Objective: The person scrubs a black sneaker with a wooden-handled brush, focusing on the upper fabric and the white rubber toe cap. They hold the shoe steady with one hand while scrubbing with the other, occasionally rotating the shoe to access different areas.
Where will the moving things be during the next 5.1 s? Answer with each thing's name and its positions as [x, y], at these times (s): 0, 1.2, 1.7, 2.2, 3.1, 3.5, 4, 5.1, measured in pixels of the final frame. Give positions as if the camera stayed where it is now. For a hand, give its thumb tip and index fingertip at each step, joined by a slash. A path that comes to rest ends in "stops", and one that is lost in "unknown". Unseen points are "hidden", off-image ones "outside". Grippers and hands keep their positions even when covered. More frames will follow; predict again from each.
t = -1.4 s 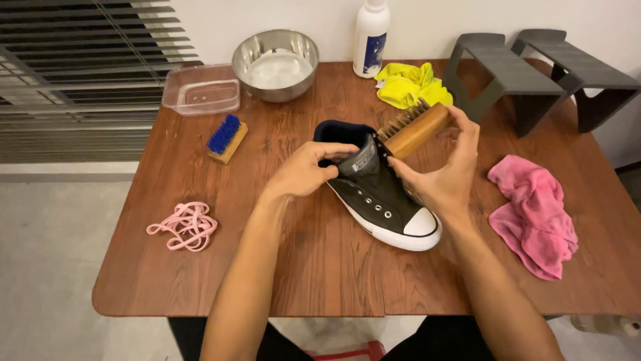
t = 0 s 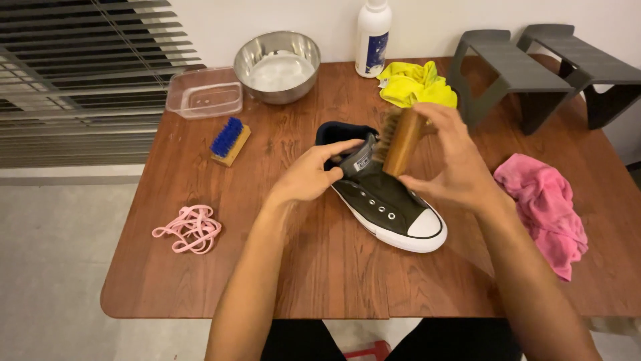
wooden brush with brown bristles: [399, 141] [389, 153] [387, 159] [389, 164] [383, 163] [384, 166] [384, 165] [389, 178]
left hand: [339, 172]/[363, 139] [352, 153]/[363, 148] [350, 153]/[361, 148] [352, 151]/[361, 144] [345, 147]/[353, 138] [347, 149]/[353, 140] stops
right hand: [398, 182]/[412, 108] [388, 175]/[396, 121] [389, 185]/[393, 138] [389, 190]/[390, 145] [384, 189]/[382, 162] [384, 191]/[381, 167] [383, 192]/[381, 166] [391, 201]/[389, 181]

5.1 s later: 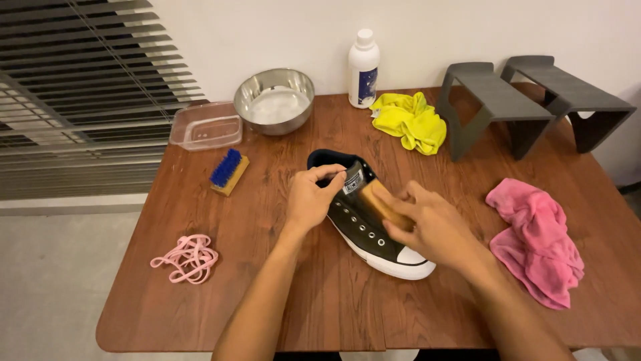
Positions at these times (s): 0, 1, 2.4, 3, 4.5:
wooden brush with brown bristles: [383, 205] [391, 188] [373, 206] [386, 199] [411, 224]
left hand: [344, 176]/[345, 170] [337, 182]/[343, 175] [336, 177]/[332, 175] [336, 182]/[313, 191] [331, 180]/[309, 189]
right hand: [385, 227]/[382, 208] [395, 208]/[395, 169] [378, 228]/[371, 209] [384, 217]/[379, 187] [413, 237]/[401, 197]

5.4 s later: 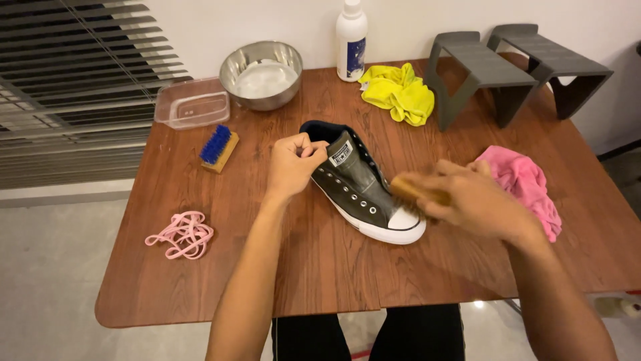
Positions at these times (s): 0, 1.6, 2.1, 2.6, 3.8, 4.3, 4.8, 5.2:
black sneaker with white toe cap: [360, 186] [362, 188] [364, 186] [361, 182] [312, 185] [310, 184] [320, 181] [323, 182]
wooden brush with brown bristles: [418, 195] hidden hidden hidden [209, 97] [198, 79] [265, 44] [277, 37]
left hand: [326, 153]/[303, 163] [328, 195]/[326, 187] [332, 197]/[329, 189] [330, 190]/[328, 184] [309, 194]/[302, 197] [308, 195]/[300, 195] [312, 195]/[301, 199] [314, 195]/[305, 197]

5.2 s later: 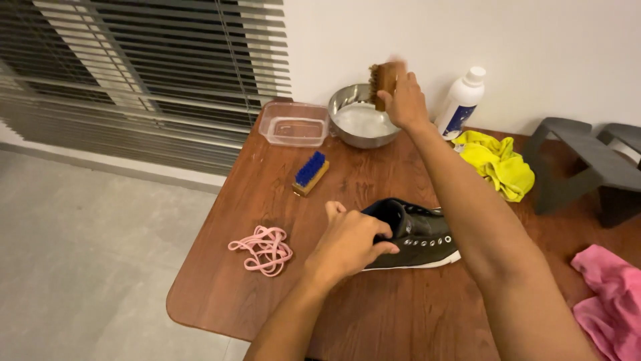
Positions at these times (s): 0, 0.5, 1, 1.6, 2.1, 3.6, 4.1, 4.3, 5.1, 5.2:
black sneaker with white toe cap: [409, 237] [423, 212] [452, 217] [445, 205] stops
wooden brush with brown bristles: [384, 85] [451, 113] [473, 223] [484, 205] [480, 206] [474, 205] [466, 221] [469, 212] [448, 229] [454, 227]
left hand: [397, 247]/[385, 246] [409, 219]/[403, 210] [432, 222]/[424, 219] stops
right hand: [381, 91]/[393, 65] [450, 123]/[463, 103] [487, 231]/[485, 211] [462, 222]/[500, 196] [459, 231]/[508, 189] [485, 215]/[489, 191] [478, 224]/[469, 203] [480, 215]/[477, 197] [465, 225]/[450, 221] [472, 227]/[461, 218]

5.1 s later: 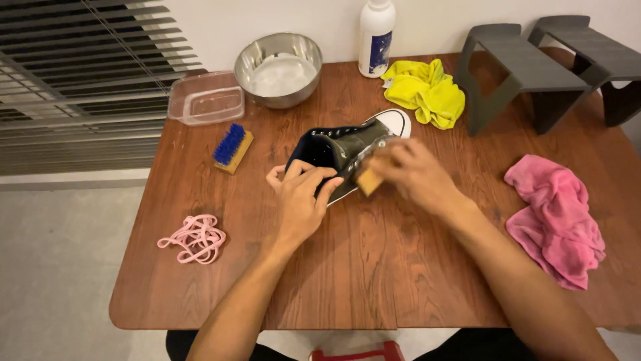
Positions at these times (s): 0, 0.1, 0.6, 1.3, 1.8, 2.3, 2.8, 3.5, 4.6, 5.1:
wooden brush with brown bristles: [369, 178] [376, 174] [398, 145] [410, 125] [367, 167] [361, 174] [386, 145] [393, 149] [396, 143] [416, 125]
left hand: [339, 178]/[334, 177] [338, 178]/[333, 178] [340, 179]/[336, 178] [340, 179]/[336, 177] [342, 176]/[338, 176] [337, 174]/[333, 173] [340, 177]/[338, 177] [336, 184]/[338, 177] [341, 190]/[348, 183] [340, 190]/[349, 186]
right hand: [384, 169]/[370, 169] [393, 169]/[382, 163] [414, 152]/[404, 135] [403, 145]/[424, 122] [357, 187]/[379, 168] [355, 190]/[376, 169] [379, 164]/[403, 143] [411, 161]/[400, 132] [384, 171]/[409, 127] [400, 152]/[431, 127]

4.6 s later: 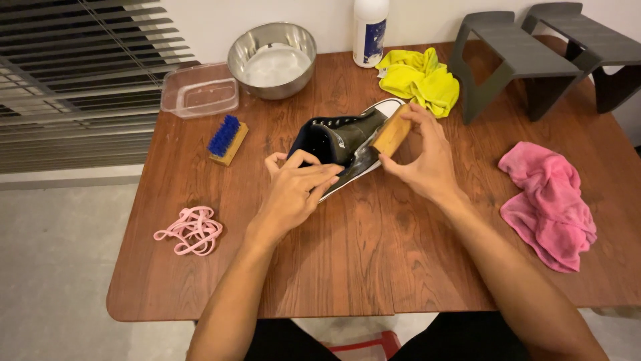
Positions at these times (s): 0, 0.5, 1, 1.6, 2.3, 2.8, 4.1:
wooden brush with brown bristles: [391, 131] [410, 113] [395, 121] [377, 138] [400, 137] [364, 164] [368, 163]
left hand: [336, 178]/[344, 172] [336, 178]/[344, 175] [336, 178]/[345, 173] [335, 178]/[345, 173] [319, 180]/[321, 168] [324, 177]/[325, 168] [330, 179]/[333, 172]
right hand: [379, 160]/[404, 116] [395, 141]/[425, 115] [386, 149]/[417, 125] [377, 169]/[403, 142] [388, 164]/[418, 147] [363, 202]/[380, 180] [366, 198]/[388, 178]

